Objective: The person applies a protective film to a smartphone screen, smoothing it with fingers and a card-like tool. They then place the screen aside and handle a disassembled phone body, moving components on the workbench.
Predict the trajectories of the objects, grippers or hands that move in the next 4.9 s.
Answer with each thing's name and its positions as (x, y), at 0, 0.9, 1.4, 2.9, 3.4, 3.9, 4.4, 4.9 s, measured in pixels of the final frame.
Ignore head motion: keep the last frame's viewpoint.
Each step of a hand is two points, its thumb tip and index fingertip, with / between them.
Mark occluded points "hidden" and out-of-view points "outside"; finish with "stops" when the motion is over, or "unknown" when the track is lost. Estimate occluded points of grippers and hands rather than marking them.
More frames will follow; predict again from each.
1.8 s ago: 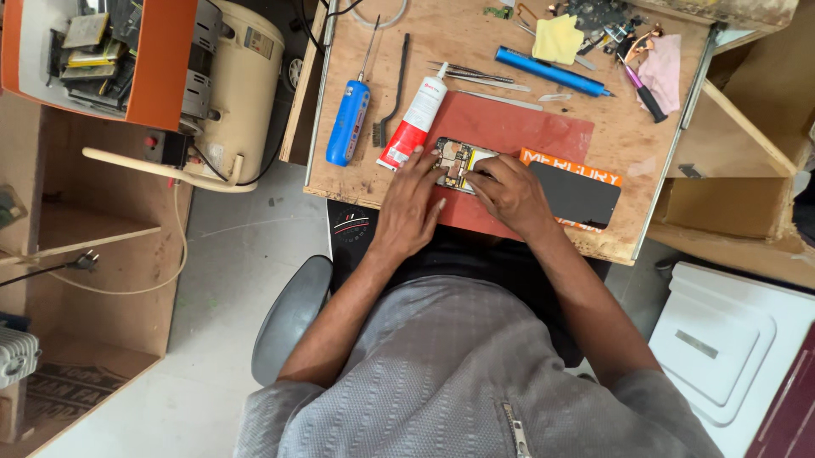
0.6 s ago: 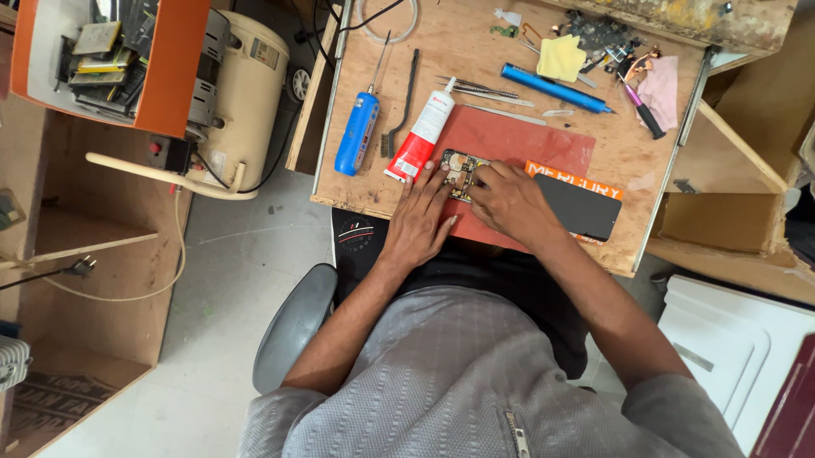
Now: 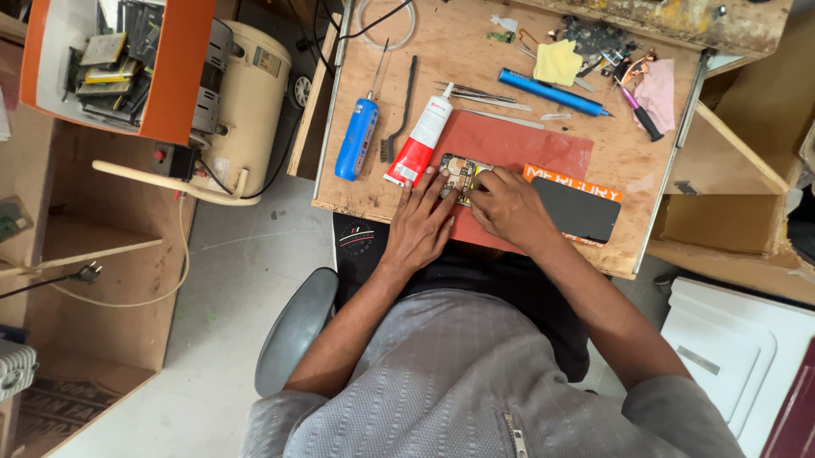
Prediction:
left hand: (451, 219)/(455, 185) (454, 219)/(457, 183) (455, 219)/(457, 185) (451, 218)/(449, 187) (446, 210)/(447, 184) (452, 197)/(441, 174) (451, 197)/(438, 171) (448, 198)/(434, 170)
right hand: (473, 205)/(473, 197) (488, 172)/(486, 162) (473, 173)/(474, 166) (470, 162)/(471, 150) (463, 167)/(463, 156) (453, 178)/(451, 160) stops

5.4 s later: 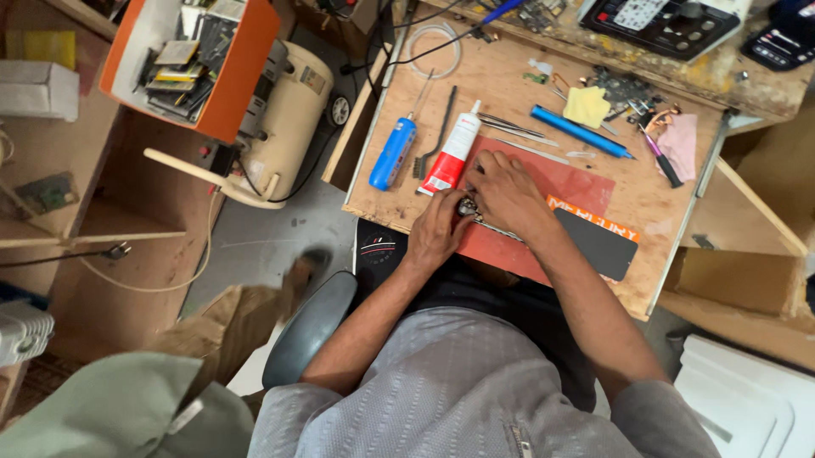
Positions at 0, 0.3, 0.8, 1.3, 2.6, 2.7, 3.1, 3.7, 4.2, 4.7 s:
left hand: (473, 218)/(463, 191) (472, 217)/(462, 191) (475, 226)/(467, 195) (477, 226)/(466, 193) (469, 232)/(479, 203) (469, 235)/(481, 202) (468, 238)/(476, 203) (463, 238)/(475, 207) (466, 238)/(475, 216) (461, 236)/(474, 214)
right hand: (478, 197)/(474, 186) (480, 203)/(480, 185) (477, 195)/(477, 180) (476, 196)/(476, 182) (483, 191)/(486, 182) (483, 187)/(484, 182) (498, 180)/(495, 169) (487, 186)/(489, 179) (524, 232)/(526, 223) (481, 272)/(481, 267)

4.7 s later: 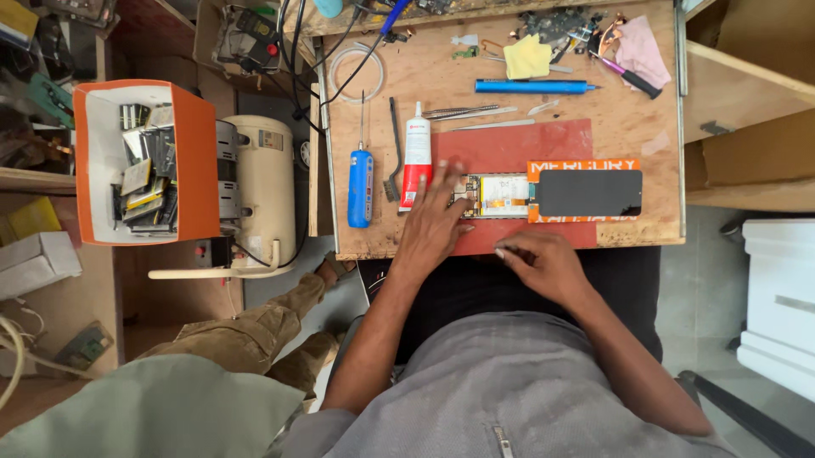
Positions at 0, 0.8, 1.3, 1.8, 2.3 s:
disassembled phone body with exposed battery: (492, 196) (499, 211) stops
left hand: (466, 227)/(469, 201) (477, 242)/(478, 225) stops
right hand: (501, 253)/(499, 248) (496, 235)/(491, 243) stops

